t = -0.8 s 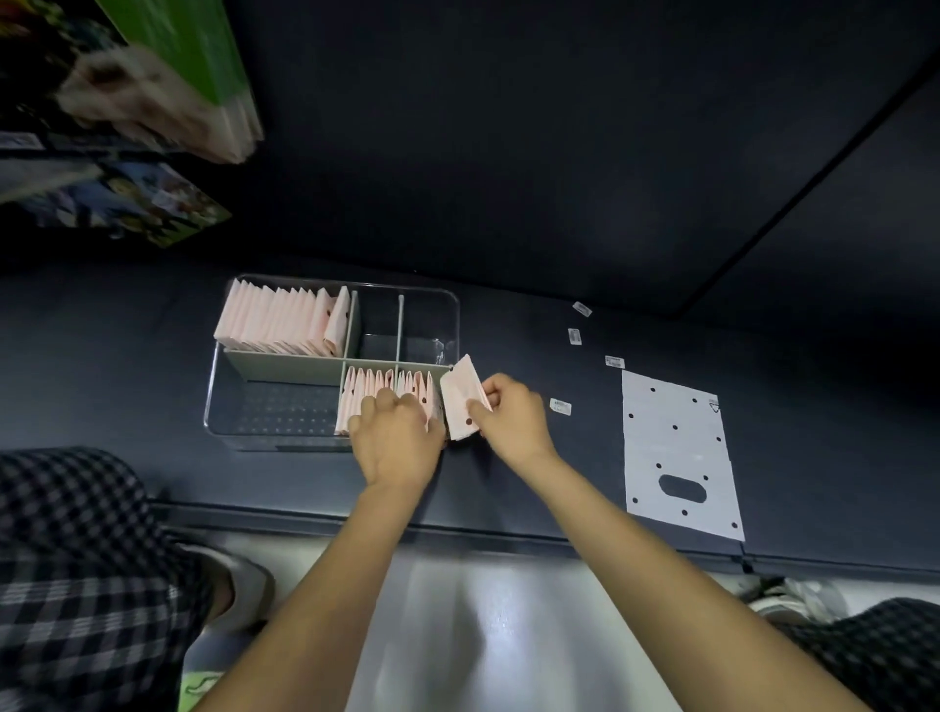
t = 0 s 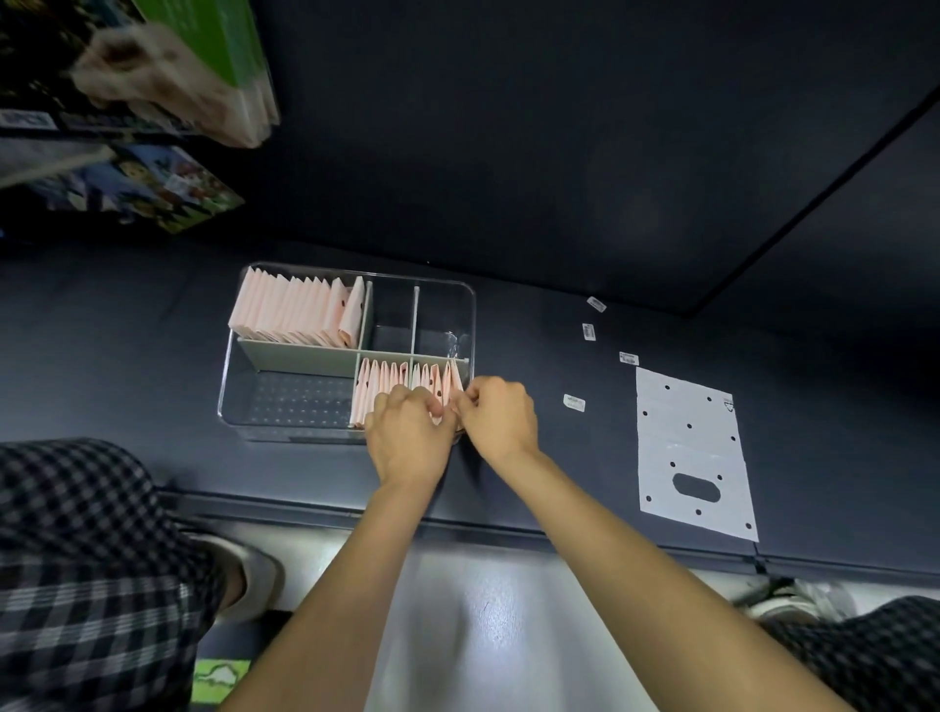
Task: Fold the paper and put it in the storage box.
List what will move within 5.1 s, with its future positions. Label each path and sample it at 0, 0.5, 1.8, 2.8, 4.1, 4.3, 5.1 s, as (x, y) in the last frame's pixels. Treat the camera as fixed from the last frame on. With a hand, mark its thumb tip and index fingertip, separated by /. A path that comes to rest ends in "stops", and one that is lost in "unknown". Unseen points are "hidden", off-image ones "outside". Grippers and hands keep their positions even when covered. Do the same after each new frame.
pale pink dotted paper bag: (693, 452) (693, 452) (647, 490) (614, 476) (604, 474) (595, 497) (578, 460)
left hand: (443, 402)/(437, 411) (445, 403)/(438, 405) (583, 504)/(575, 513) (596, 555)/(595, 494) (607, 522)/(602, 470) (575, 506)/(555, 470) (551, 458)/(555, 453)
right hand: (462, 391)/(470, 411) (458, 398)/(463, 406) (619, 492)/(609, 505) (637, 532)/(643, 517) (610, 471)/(615, 457) (604, 490)/(606, 495) (576, 467)/(576, 460)

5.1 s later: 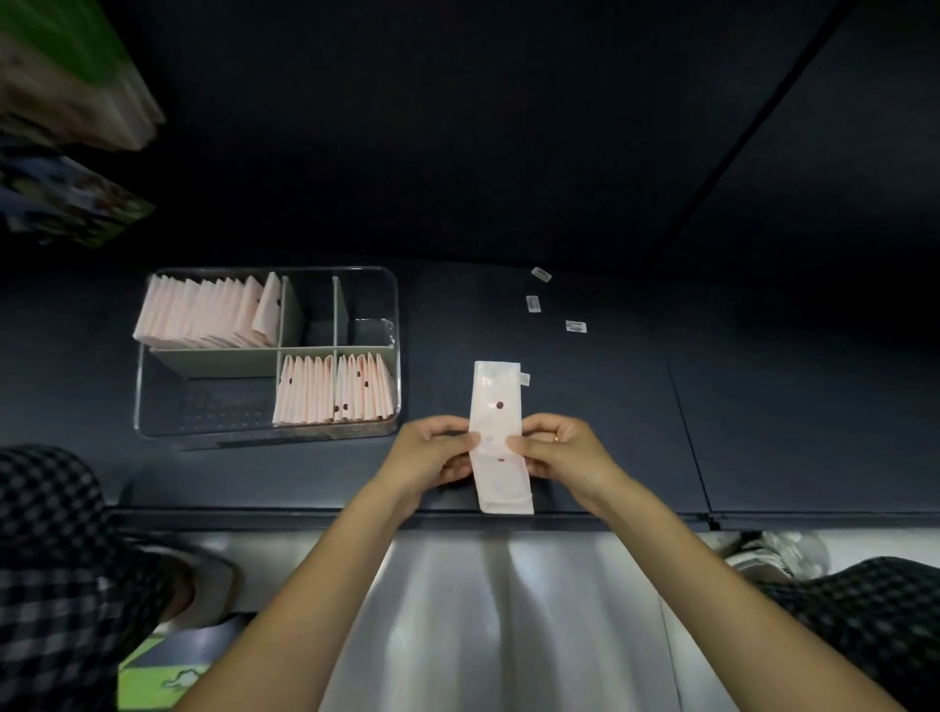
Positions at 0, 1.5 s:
pale pink dotted paper bag: (499, 436) (376, 366)
left hand: (479, 437)/(483, 431) (388, 433)/(374, 389)
right hand: (506, 443)/(505, 436) (385, 365)/(397, 365)

